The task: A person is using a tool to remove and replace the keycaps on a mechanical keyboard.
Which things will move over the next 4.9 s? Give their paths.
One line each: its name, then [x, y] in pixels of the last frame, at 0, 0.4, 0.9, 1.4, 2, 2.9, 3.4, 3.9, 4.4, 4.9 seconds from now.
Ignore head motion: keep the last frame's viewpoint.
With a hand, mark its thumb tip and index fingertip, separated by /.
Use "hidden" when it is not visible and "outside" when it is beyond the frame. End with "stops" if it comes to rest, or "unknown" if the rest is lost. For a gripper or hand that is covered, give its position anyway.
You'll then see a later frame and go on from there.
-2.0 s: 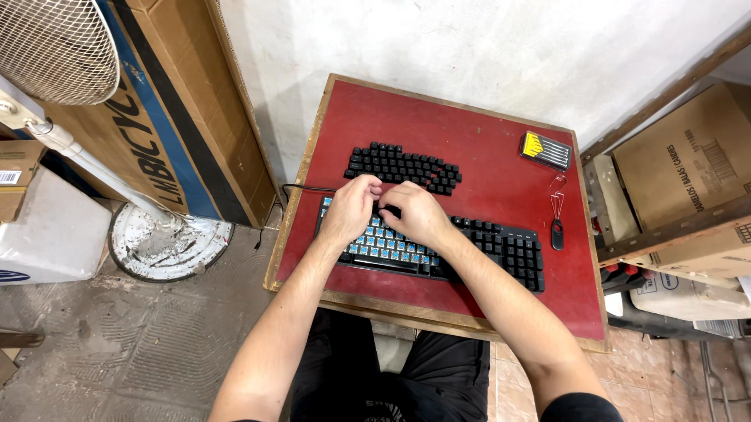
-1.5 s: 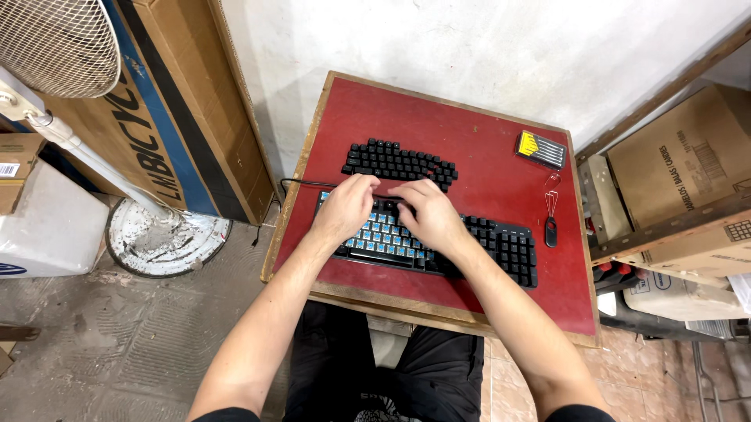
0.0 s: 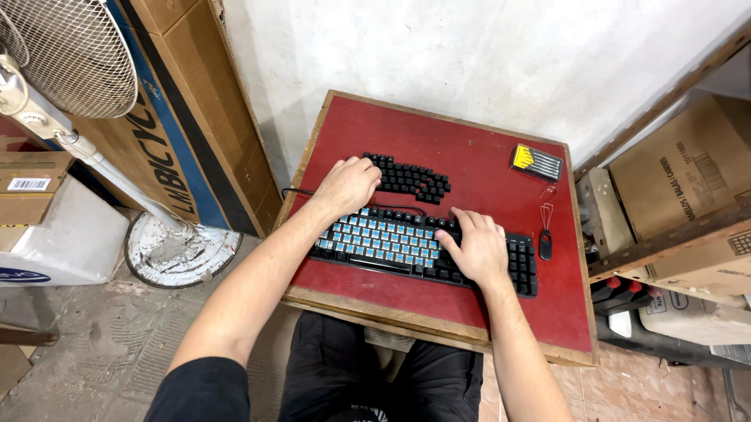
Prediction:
black keycap: hidden hidden hidden [370, 189] [364, 211] stops
black keycap: hidden hidden hidden hidden hidden hidden hidden hidden [377, 164] [352, 206]
left hand: [380, 183]/[377, 180] [390, 154]/[388, 158] [391, 152]/[393, 151] [374, 197]/[375, 193] [363, 213]/[362, 212] [362, 186]/[369, 188] [379, 157]/[380, 160] [384, 157]/[384, 154] [377, 170]/[382, 166] [353, 212]/[357, 204]

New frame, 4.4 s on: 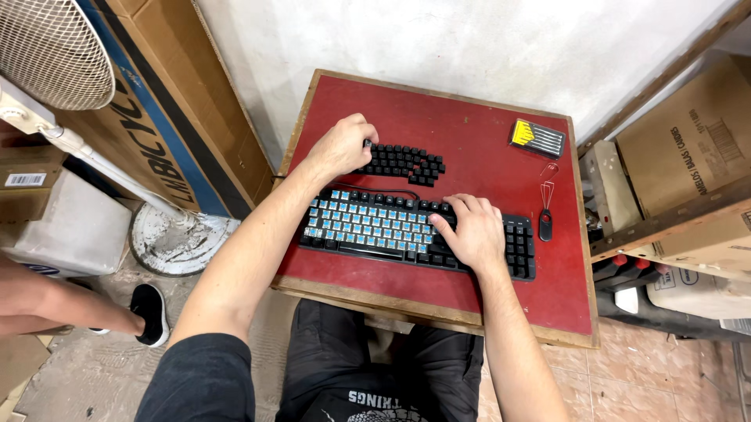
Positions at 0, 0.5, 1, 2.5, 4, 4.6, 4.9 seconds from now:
black keycap: [367, 143] [342, 189] stops
black keycap: hidden hidden hidden [371, 135] [329, 190] stops
left hand: [366, 150]/[372, 145] [343, 194]/[347, 186] [342, 197]/[343, 196] [372, 135]/[371, 133] [332, 199]/[334, 193] [342, 167]/[341, 167] [352, 137]/[360, 139]

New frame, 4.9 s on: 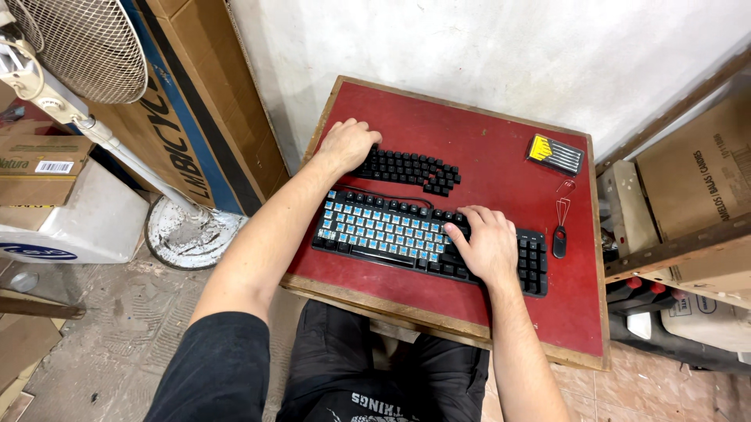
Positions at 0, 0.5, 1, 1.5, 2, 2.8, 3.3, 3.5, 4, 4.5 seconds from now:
black keycap: [365, 153] [351, 168] [335, 184] [333, 189] stops
black keycap: hidden hidden hidden hidden [346, 170] [346, 170] [340, 175] [338, 176] [326, 227] [325, 237]
left hand: [371, 141]/[378, 144] [372, 141]/[377, 143] [334, 187]/[341, 185] [331, 196]/[338, 194] [335, 195]/[339, 195] [336, 186]/[339, 183] [337, 178]/[337, 175] [336, 179]/[336, 175] [326, 224]/[327, 222] [325, 236]/[325, 237]

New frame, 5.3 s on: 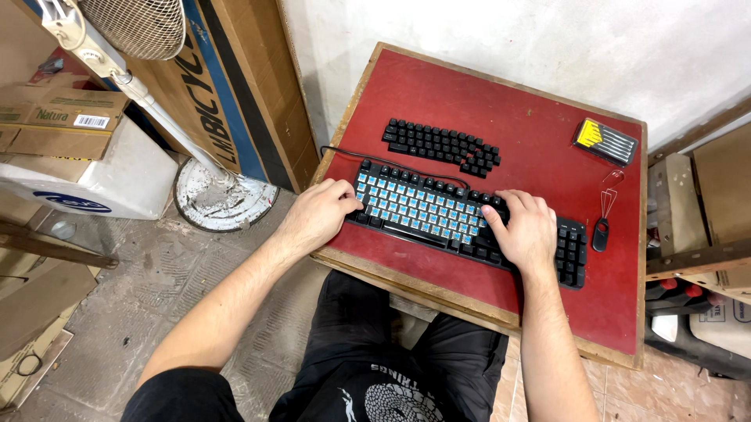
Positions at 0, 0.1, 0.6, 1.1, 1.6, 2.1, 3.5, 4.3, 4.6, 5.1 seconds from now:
black keycap: hidden hidden hidden hidden hidden [393, 146] [401, 155] [364, 202] stops
left hand: [348, 203]/[353, 210] [348, 205]/[352, 211] [357, 209]/[355, 207] [360, 211]/[361, 205] [349, 199]/[356, 189] [358, 176]/[365, 169] [398, 158]/[393, 155] [357, 205]/[361, 200] [355, 209]/[355, 208] [352, 206]/[354, 212]

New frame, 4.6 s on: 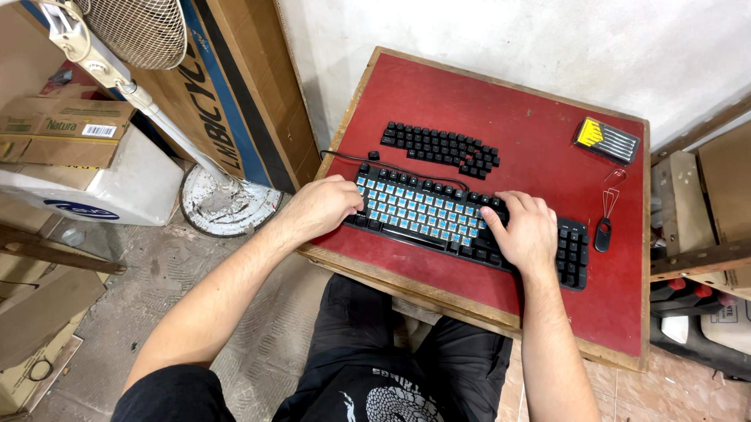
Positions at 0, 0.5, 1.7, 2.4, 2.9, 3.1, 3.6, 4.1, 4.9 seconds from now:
wide black keycap: [387, 141] [387, 141] [387, 141] [387, 143] [383, 145] [363, 168] [358, 199] stops
left hand: [354, 212]/[355, 211] [351, 209]/[354, 215] [356, 175]/[358, 177] [381, 142]/[381, 144] [378, 150]/[378, 146] [365, 173]/[366, 171] [354, 201]/[357, 200] [351, 194]/[353, 199] [376, 141]/[378, 143]

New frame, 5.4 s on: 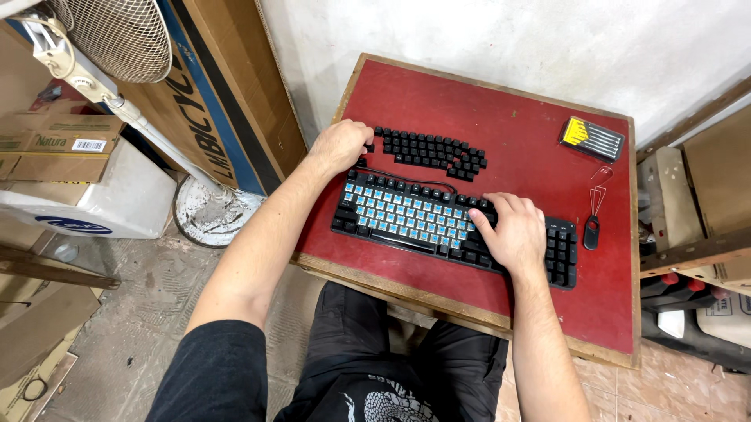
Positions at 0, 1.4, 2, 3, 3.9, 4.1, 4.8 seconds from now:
wide black keycap: [370, 147] [347, 195] stops
black keycap: [378, 130] [378, 130] [378, 130] [376, 135] [350, 185] stops
left hand: [365, 150]/[367, 147] [341, 196]/[345, 199] [352, 169]/[355, 170] [372, 142]/[371, 134] [345, 190]/[349, 182] [347, 191]/[349, 184] [350, 186]/[345, 177]

